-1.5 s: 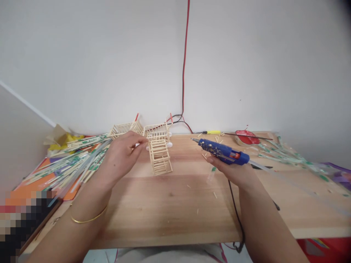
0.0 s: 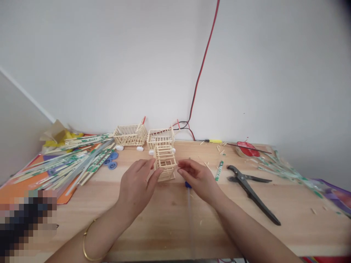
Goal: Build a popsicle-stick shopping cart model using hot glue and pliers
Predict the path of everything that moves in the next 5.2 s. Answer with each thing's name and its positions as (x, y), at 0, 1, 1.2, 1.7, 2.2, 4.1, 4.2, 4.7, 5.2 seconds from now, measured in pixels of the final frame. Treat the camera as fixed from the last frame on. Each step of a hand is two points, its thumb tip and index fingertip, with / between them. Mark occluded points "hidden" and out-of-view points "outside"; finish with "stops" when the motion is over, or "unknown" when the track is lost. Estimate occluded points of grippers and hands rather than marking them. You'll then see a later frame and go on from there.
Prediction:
left hand: (159, 170)/(157, 161) (161, 170)/(158, 160) (162, 170)/(158, 158) (165, 170)/(160, 155) (166, 170)/(161, 153) unknown
right hand: (180, 170)/(176, 166) (177, 171)/(173, 166) (178, 170)/(177, 164) (173, 174)/(172, 167) (174, 172)/(176, 161) (209, 166)/(210, 169) (208, 166)/(209, 168) (203, 143)/(205, 146) (203, 148)/(204, 151)

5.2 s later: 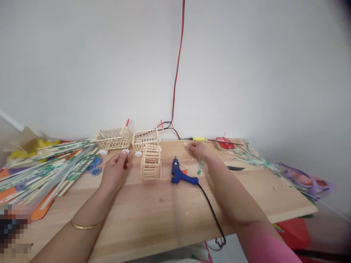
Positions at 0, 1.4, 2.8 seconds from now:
small wooden stick offcut: (186, 145) (200, 146) hidden
left hand: (127, 152)/(129, 160) (129, 156)/(131, 165) (73, 151)/(79, 157)
right hand: (187, 146)/(188, 148) (200, 147)/(199, 150) (190, 155)/(191, 158)

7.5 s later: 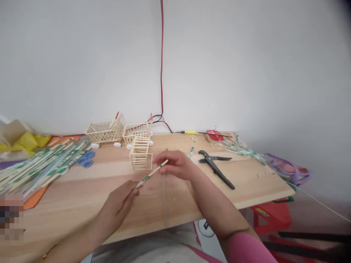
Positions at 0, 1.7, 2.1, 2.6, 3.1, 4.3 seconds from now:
clear and green chopstick wrapper: (147, 178) (191, 152) stops
long wooden chopstick: (149, 176) (210, 139) (208, 139) (196, 141) (136, 142) (164, 174)
long wooden chopstick: (150, 177) (211, 139) (210, 139) (199, 142) (148, 142) (174, 175)
left hand: (135, 191)/(139, 193) (193, 159)/(192, 157) (180, 182)/(182, 183) (162, 165)/(165, 167) (128, 151)/(132, 149) (162, 179)/(167, 178)
right hand: (160, 167)/(156, 162) (211, 147)/(214, 149) (210, 145)/(213, 148) (190, 147)/(191, 151) (149, 150)/(148, 153) (183, 144)/(173, 155)

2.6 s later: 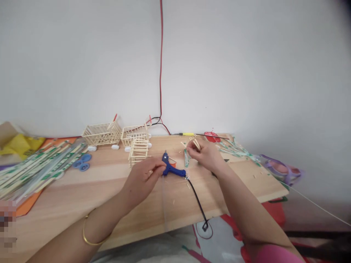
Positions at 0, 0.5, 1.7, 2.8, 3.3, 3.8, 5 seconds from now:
long wooden chopstick: (196, 145) (145, 146) (171, 179) (161, 174) (145, 182) hidden (95, 176)
long wooden chopstick: (198, 145) (147, 145) (173, 179) (164, 175) (173, 164) (148, 152) (146, 154)
left hand: (162, 168)/(165, 170) (128, 154)/(131, 152) (162, 183)/(167, 181) (159, 187)/(160, 191) (136, 190)/(144, 188) unknown
right hand: (189, 149)/(190, 153) (148, 153)/(147, 156) (183, 147)/(173, 158) (165, 174)/(167, 176) (177, 158)/(171, 160) (154, 154)/(147, 154) (152, 155)/(149, 158)

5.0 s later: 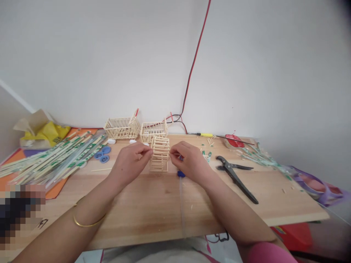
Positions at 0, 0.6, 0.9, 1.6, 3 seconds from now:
long wooden chopstick: (169, 153) (174, 165) (213, 188) (171, 176) (217, 182)
black cutting pliers: (233, 175) (233, 175) (233, 175) (233, 175) (207, 208)
left hand: (152, 151)/(152, 155) (164, 169)/(168, 164) (168, 197)/(169, 201) (158, 198)/(155, 200) (195, 198)/(188, 203)
right hand: (174, 155)/(171, 158) (176, 165)/(172, 169) (178, 197)/(176, 200) (198, 176)/(196, 163) (212, 227)/(204, 198)

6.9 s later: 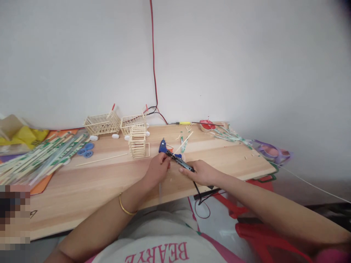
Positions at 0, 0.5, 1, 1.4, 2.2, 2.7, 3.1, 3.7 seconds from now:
long wooden chopstick: (179, 148) (179, 147) (181, 147) (181, 147) (180, 146) (180, 145) (184, 139) (176, 136)
black cutting pliers: (184, 164) (184, 163) (184, 163) (184, 163) (183, 162) (185, 161) (186, 159) (203, 151)
left hand: (171, 158)/(169, 164) (170, 158)/(171, 163) (169, 157)/(171, 160) (169, 156)/(171, 162) (169, 155)/(171, 160) (170, 155)/(174, 160) (172, 150)/(174, 157) (165, 149)/(169, 152)
right hand: (180, 169)/(188, 176) (180, 167)/(187, 173) (179, 169)/(186, 174) (180, 167)/(187, 172) (179, 166)/(184, 172) (181, 166)/(182, 167) (182, 165)/(179, 165) (194, 157)/(204, 151)

